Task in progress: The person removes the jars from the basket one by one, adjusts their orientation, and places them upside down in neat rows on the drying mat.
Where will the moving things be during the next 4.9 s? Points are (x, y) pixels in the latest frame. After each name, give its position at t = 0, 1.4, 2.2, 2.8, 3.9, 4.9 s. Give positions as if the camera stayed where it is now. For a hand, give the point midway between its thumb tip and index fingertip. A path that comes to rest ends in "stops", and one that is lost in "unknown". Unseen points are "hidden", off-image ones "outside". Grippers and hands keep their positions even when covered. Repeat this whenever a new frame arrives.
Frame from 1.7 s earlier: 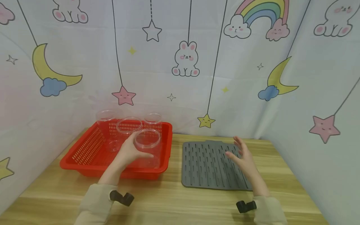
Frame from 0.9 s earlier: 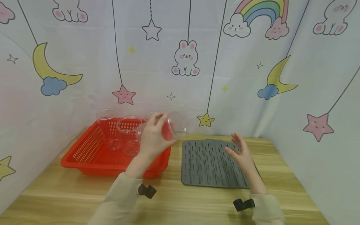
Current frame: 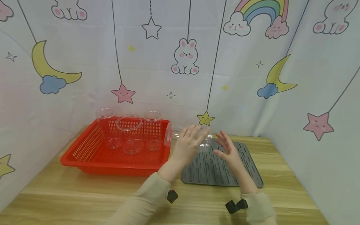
wide clear plastic jar: (188, 137) (208, 137) (209, 137) (209, 138) (226, 134) (237, 137)
left hand: (200, 136) (196, 129) (187, 136) (194, 136) (214, 126) (230, 130)
right hand: (213, 139) (221, 138) (223, 136) (223, 137) (250, 146) (253, 161)

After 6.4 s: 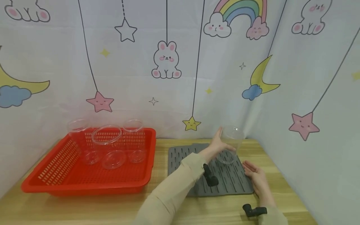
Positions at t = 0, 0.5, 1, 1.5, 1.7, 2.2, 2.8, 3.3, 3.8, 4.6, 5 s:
tall narrow clear plastic jar: (85, 142) (85, 142) (85, 142) (85, 142) (85, 142) (85, 142) (85, 142) (85, 142) (85, 142) (75, 137) (66, 131)
left hand: (224, 137) (221, 140) (213, 143) (173, 137) (152, 132) (102, 121) (69, 127) (81, 127) (89, 128) (72, 126) (64, 119)

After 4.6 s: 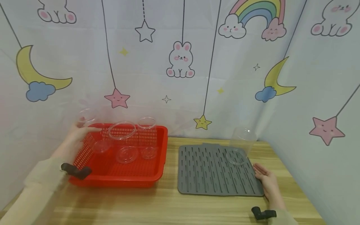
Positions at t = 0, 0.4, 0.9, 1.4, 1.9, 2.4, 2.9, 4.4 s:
tall narrow clear plastic jar: (95, 131) (87, 125) (92, 117) (115, 125) (140, 138) (160, 151) (170, 154) (184, 140)
left hand: (91, 120) (85, 114) (93, 108) (127, 118) (155, 133) (174, 147) (183, 153) (163, 129)
right hand: (251, 167) (251, 167) (254, 156) (240, 143) (223, 142) (198, 150) (192, 153) (206, 144)

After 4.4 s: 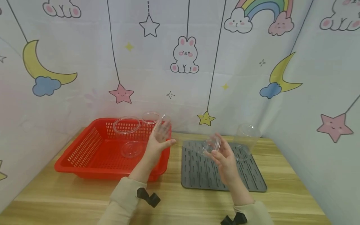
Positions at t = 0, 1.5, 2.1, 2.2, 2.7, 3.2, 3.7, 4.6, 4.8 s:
tall narrow clear plastic jar: (188, 136) (199, 132) (208, 132) (209, 131) (214, 133) (221, 134) (221, 137) stops
left hand: (167, 125) (184, 121) (200, 124) (201, 124) (207, 126) (217, 127) (217, 130) (218, 128) (218, 127)
right hand: (210, 140) (225, 139) (256, 140) (258, 141) (260, 154) (256, 162) stops

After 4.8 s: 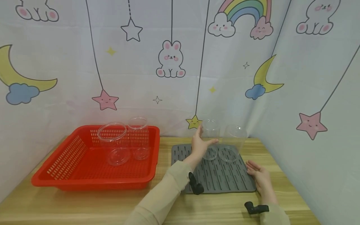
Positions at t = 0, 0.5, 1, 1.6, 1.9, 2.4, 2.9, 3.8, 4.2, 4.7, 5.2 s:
left hand: (206, 130) (210, 129) (210, 128) (208, 125) (204, 120) (192, 117) (163, 115) (104, 122) (103, 129) (105, 137) (107, 138)

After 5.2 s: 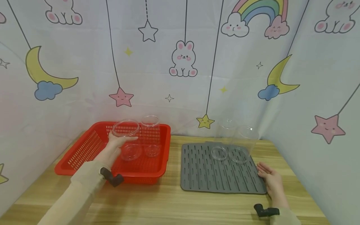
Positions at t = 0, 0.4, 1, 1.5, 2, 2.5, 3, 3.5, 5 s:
wide clear plastic jar: (128, 139) (128, 139) (126, 137) (122, 133) (121, 126) (126, 119) (138, 126) (160, 140) (191, 147)
left hand: (121, 134) (122, 133) (120, 130) (116, 126) (118, 120) (125, 118) (144, 127) (170, 141) (183, 150)

